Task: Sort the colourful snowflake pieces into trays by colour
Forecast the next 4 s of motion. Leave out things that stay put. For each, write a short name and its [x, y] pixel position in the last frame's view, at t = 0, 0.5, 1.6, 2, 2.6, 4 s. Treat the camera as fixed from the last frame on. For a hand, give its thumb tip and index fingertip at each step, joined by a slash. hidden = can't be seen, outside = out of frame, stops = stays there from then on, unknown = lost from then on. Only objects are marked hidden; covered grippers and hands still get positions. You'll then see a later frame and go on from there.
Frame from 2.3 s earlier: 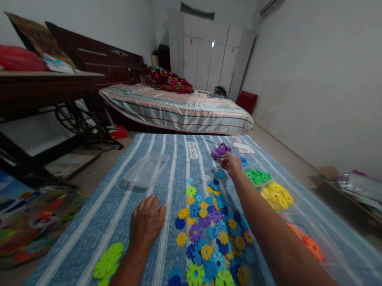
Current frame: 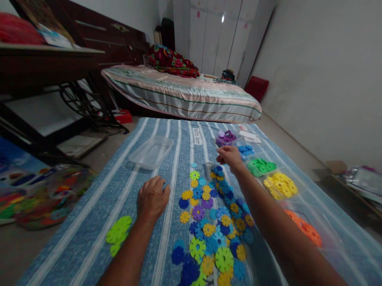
purple snowflake piece: [207, 203] [207, 203] [211, 202] [216, 189] [227, 138] hidden
right hand: [217, 149]/[219, 153] [214, 198]/[215, 199] [215, 200]/[215, 202] [219, 187]/[220, 195] [229, 140]/[230, 142] [241, 185]/[237, 190]

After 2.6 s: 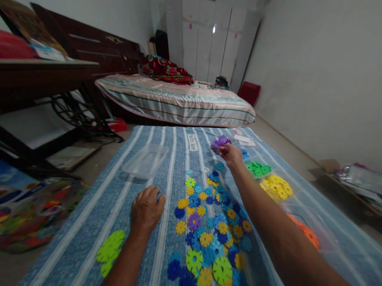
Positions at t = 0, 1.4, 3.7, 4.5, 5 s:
right hand: [225, 146]/[225, 148] [238, 192]/[234, 197] unknown

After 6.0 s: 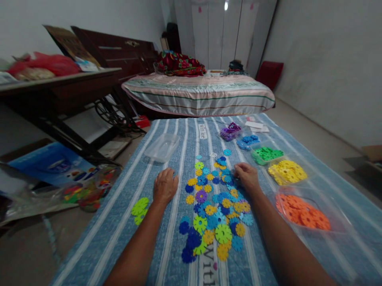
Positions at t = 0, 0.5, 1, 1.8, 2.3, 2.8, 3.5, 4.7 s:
clear plastic tray: [162, 148] [162, 148] [162, 148] [162, 146] [162, 144] [163, 152] [175, 165] [174, 171]
clear plastic tray: [162, 149] [162, 149] [162, 149] [162, 148] [161, 146] [163, 154] [177, 166] [174, 172]
left hand: [176, 176]/[175, 173] [175, 176]/[175, 172] [176, 178]/[176, 175] [164, 157]/[165, 159] [164, 153]/[161, 156] [164, 162]/[160, 165] [175, 186]/[174, 187] [176, 185]/[174, 192]
right hand: [234, 165]/[234, 170] [234, 165]/[234, 169] [233, 166]/[234, 170] [233, 165]/[233, 170] [233, 164]/[232, 169] [227, 167]/[225, 171] [174, 179]/[177, 182] [180, 189]/[180, 187]

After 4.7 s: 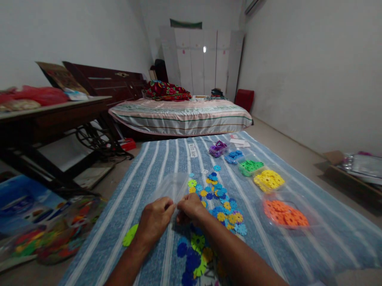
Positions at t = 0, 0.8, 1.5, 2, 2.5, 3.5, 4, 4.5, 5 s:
clear plastic tray: [171, 191] [180, 162] [199, 163] stops
clear plastic tray: [170, 193] [145, 206] [146, 200] [150, 202] [144, 187] stops
bunch of lime green snowflake pieces: [130, 235] [130, 235] [130, 235] [130, 235] [130, 235] [139, 237] [134, 236] [152, 233] [194, 160]
left hand: [174, 204]/[172, 212] [180, 177]/[179, 182] [187, 170]/[189, 171] [169, 197]/[168, 191] [160, 187]/[162, 182] [142, 234]/[131, 242] [141, 232]/[130, 244] [160, 231]/[155, 230] [194, 155]/[192, 156]
right hand: [177, 210]/[177, 207] [152, 229]/[158, 228] [218, 183]/[220, 190] [222, 181]/[223, 188] [223, 181]/[225, 187] [224, 184]/[226, 188] [224, 184]/[225, 188] stops

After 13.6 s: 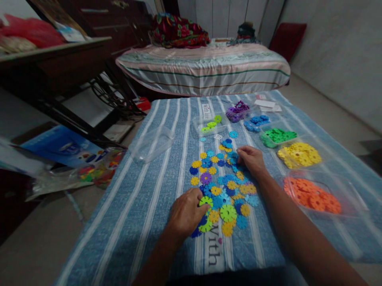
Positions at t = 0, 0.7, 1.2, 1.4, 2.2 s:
large lime green snowflake piece: [206, 203] [196, 159] [209, 123] hidden hidden
left hand: [205, 205]/[202, 204] [196, 157]/[193, 156] [202, 142]/[199, 143] [199, 167]/[198, 169] [218, 212]/[222, 213]

